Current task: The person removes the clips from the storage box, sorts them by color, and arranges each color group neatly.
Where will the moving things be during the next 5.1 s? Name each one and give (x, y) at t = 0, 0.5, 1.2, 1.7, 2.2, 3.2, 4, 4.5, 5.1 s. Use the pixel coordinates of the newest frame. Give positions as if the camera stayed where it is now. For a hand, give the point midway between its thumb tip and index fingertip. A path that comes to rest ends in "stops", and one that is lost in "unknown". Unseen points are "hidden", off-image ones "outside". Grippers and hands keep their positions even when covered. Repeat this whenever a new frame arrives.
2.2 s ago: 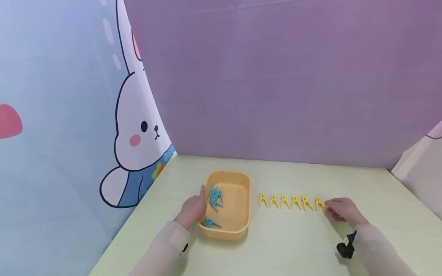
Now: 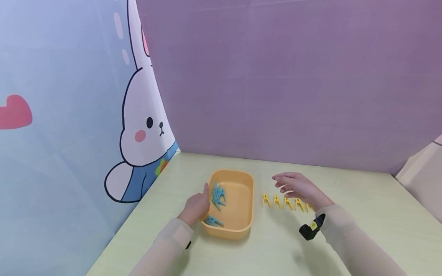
right hand: (273, 179) (264, 181) (250, 186) (240, 190) (232, 194) (217, 211) (218, 221) (218, 225) (216, 224)

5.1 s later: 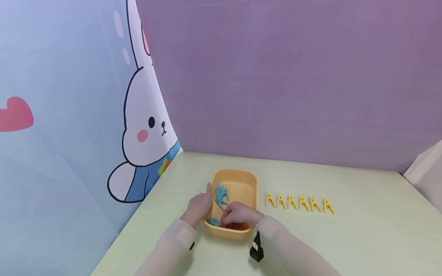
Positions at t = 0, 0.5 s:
blue clothespin: (218, 222) (219, 207)
right hand: (219, 224) (222, 211)

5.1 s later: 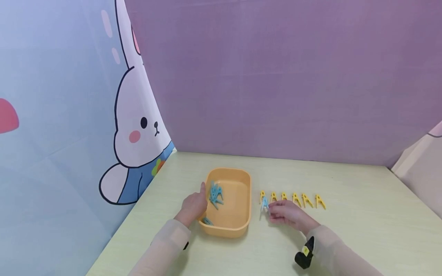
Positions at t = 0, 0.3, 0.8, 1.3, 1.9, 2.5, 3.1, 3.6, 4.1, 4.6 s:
right hand: (267, 209) (265, 211) (265, 213) (267, 213) (268, 212) (261, 199) (250, 193) (241, 194) (230, 197) (222, 202)

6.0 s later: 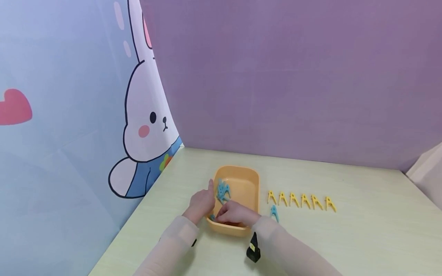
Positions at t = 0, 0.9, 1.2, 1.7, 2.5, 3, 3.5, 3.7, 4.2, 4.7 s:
blue clothespin: (214, 219) (220, 214) (226, 203) (238, 196) (256, 190) (267, 192) (273, 194) (275, 195) (279, 198) (282, 201)
right hand: (214, 221) (223, 215) (231, 206) (242, 198) (260, 195) (270, 196) (276, 198) (277, 199) (282, 203) (285, 206)

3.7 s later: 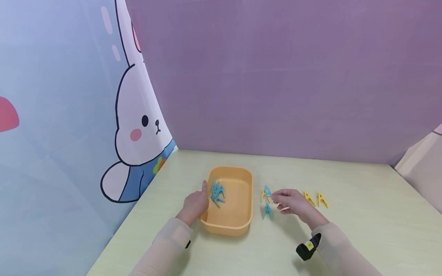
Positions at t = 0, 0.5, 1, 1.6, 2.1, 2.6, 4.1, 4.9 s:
blue clothespin: (268, 193) (272, 196) (275, 199) (278, 202) (279, 207) (279, 211) stops
right hand: (271, 197) (275, 201) (278, 204) (280, 207) (281, 210) (282, 213) (282, 209) (268, 193)

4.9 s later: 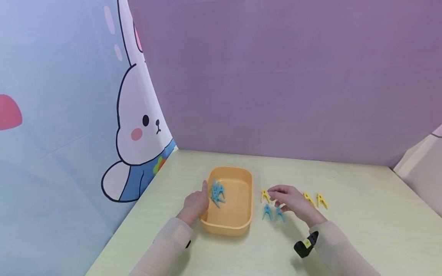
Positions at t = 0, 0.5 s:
right hand: (268, 193) (259, 190)

